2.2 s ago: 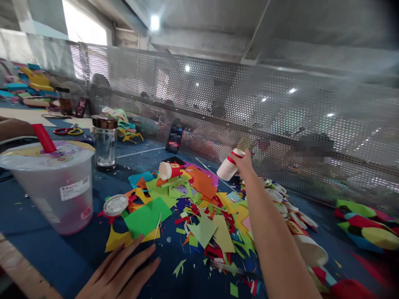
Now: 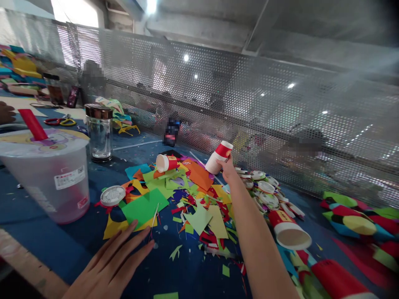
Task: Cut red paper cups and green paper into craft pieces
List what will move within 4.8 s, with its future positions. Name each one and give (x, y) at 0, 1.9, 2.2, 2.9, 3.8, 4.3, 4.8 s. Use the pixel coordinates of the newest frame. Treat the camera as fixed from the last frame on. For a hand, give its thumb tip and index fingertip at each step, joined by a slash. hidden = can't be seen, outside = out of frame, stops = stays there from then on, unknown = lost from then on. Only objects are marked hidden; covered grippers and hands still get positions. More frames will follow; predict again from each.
red paper cup with gold emblem: (223, 152) (244, 130) (246, 147) (218, 256) (200, 222) (197, 217) (196, 222)
black utility knife: hidden hidden hidden outside outside (335, 268) outside
right hand: (220, 153)/(221, 151) (243, 128)/(247, 125) (236, 157)/(245, 135) outside/(275, 294) outside (315, 261)/(327, 257) (229, 272)/(229, 257)

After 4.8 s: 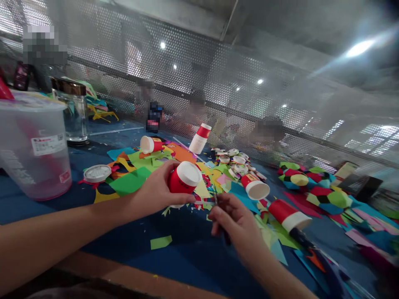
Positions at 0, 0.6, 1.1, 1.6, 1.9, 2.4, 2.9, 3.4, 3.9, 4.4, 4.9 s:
red paper cup with gold emblem: (183, 180) (186, 191) (187, 191) (186, 191) (186, 191) (186, 191) (187, 191) (189, 190) (188, 193) (184, 202) (184, 200)
black utility knife: (221, 223) (209, 221) (207, 215) (206, 212) (206, 210) (205, 210) (207, 209) (213, 213) (214, 216) (216, 221) (214, 222)
left hand: (197, 195)/(185, 167) (198, 214)/(189, 176) (198, 214)/(190, 177) (198, 209)/(187, 176) (196, 205)/(186, 177) (195, 206)/(185, 177) (191, 201)/(188, 178) (193, 201)/(192, 175) (191, 207)/(189, 180) (181, 215)/(193, 186) (173, 216)/(191, 175)
right hand: (211, 204)/(211, 201) (198, 219)/(202, 220) (198, 218)/(200, 218) (198, 216)/(198, 215) (199, 213)/(199, 219) (200, 213)/(197, 218) (201, 211)/(205, 223) (204, 212)/(210, 226) (205, 214)/(211, 225) (209, 221)/(203, 207) (213, 221)/(202, 215)

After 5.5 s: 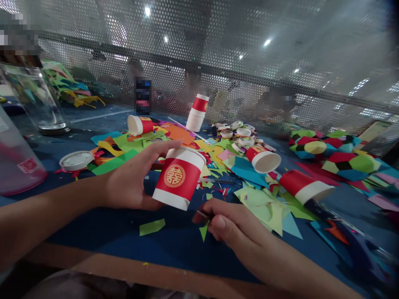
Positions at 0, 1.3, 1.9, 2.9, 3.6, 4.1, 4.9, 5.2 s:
red paper cup with gold emblem: (179, 178) (177, 187) (176, 188) (179, 186) (176, 179) (177, 186) (177, 190) (177, 191)
black utility knife: (208, 217) (200, 219) (198, 216) (202, 225) (207, 217) (200, 220) (198, 222) (199, 224)
left hand: (167, 199)/(181, 144) (164, 202)/(191, 156) (164, 210)/(195, 159) (165, 209)/(190, 156) (164, 203)/(187, 147) (165, 211)/(189, 154) (165, 214)/(194, 160) (162, 217)/(195, 160)
right hand: (208, 211)/(197, 231) (195, 212)/(213, 240) (192, 212)/(200, 241) (193, 229)/(202, 229) (201, 220)/(195, 224) (194, 224)/(210, 238) (191, 228)/(208, 240) (191, 227)/(207, 241)

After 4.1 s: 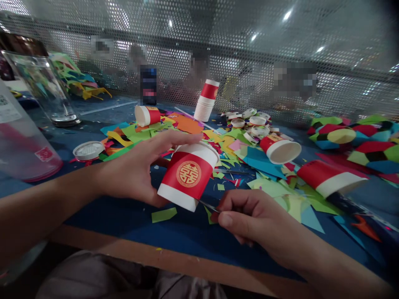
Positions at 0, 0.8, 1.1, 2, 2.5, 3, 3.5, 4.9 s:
red paper cup with gold emblem: (189, 175) (188, 180) (189, 181) (191, 187) (192, 190) (192, 195) (191, 196) (193, 180)
black utility knife: (214, 210) (212, 212) (212, 214) (207, 217) (206, 218) (202, 220) (200, 220) (221, 214)
left hand: (176, 201)/(202, 141) (177, 204)/(207, 147) (174, 206)/(209, 147) (175, 210)/(211, 156) (173, 215)/(215, 156) (172, 219)/(218, 162) (173, 218)/(215, 163) (182, 213)/(202, 139)
right hand: (208, 215)/(224, 229) (205, 218)/(222, 231) (205, 217)/(221, 232) (196, 222)/(216, 236) (194, 222)/(219, 237) (186, 230)/(204, 234) (184, 224)/(215, 239) (210, 209)/(207, 229)

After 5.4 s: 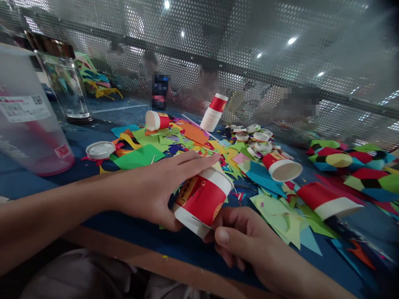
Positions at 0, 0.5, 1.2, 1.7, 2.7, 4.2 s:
red paper cup with gold emblem: (203, 201) (203, 201) (202, 199) (207, 189) (203, 197) (203, 198)
black utility knife: (214, 230) (213, 230) (211, 229) (225, 220) (212, 223) (214, 229)
left hand: (184, 228)/(220, 156) (183, 226)/(219, 159) (186, 222)/(225, 159) (188, 214)/(217, 152) (185, 215)/(219, 159) (191, 226)/(218, 153)
right hand: (208, 231)/(209, 246) (208, 234)/(209, 245) (201, 232)/(222, 249) (219, 216)/(210, 235) (201, 226)/(215, 244) (205, 227)/(217, 243)

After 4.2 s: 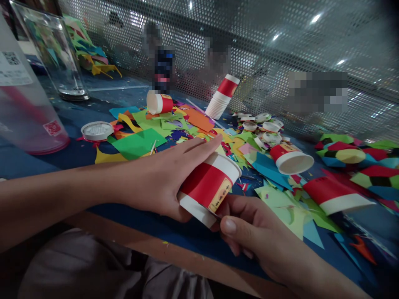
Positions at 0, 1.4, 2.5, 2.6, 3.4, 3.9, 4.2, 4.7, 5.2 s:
black utility knife: (219, 219) (220, 209) (213, 210) (211, 211) (209, 212) (210, 212) (214, 211) (237, 208) (234, 212)
left hand: (194, 214)/(229, 138) (198, 207)/(229, 142) (199, 201)/(223, 144) (198, 200)/(223, 144) (198, 200)/(221, 145) (199, 199)/(223, 144) (195, 193)/(231, 137) (193, 199)/(230, 141) (193, 201)/(233, 143)
right hand: (211, 218)/(221, 233) (209, 205)/(216, 222) (209, 201)/(214, 232) (208, 201)/(218, 238) (204, 204)/(216, 237) (205, 204)/(216, 236) (212, 203)/(222, 237) (238, 195)/(222, 231) (239, 204)/(229, 242)

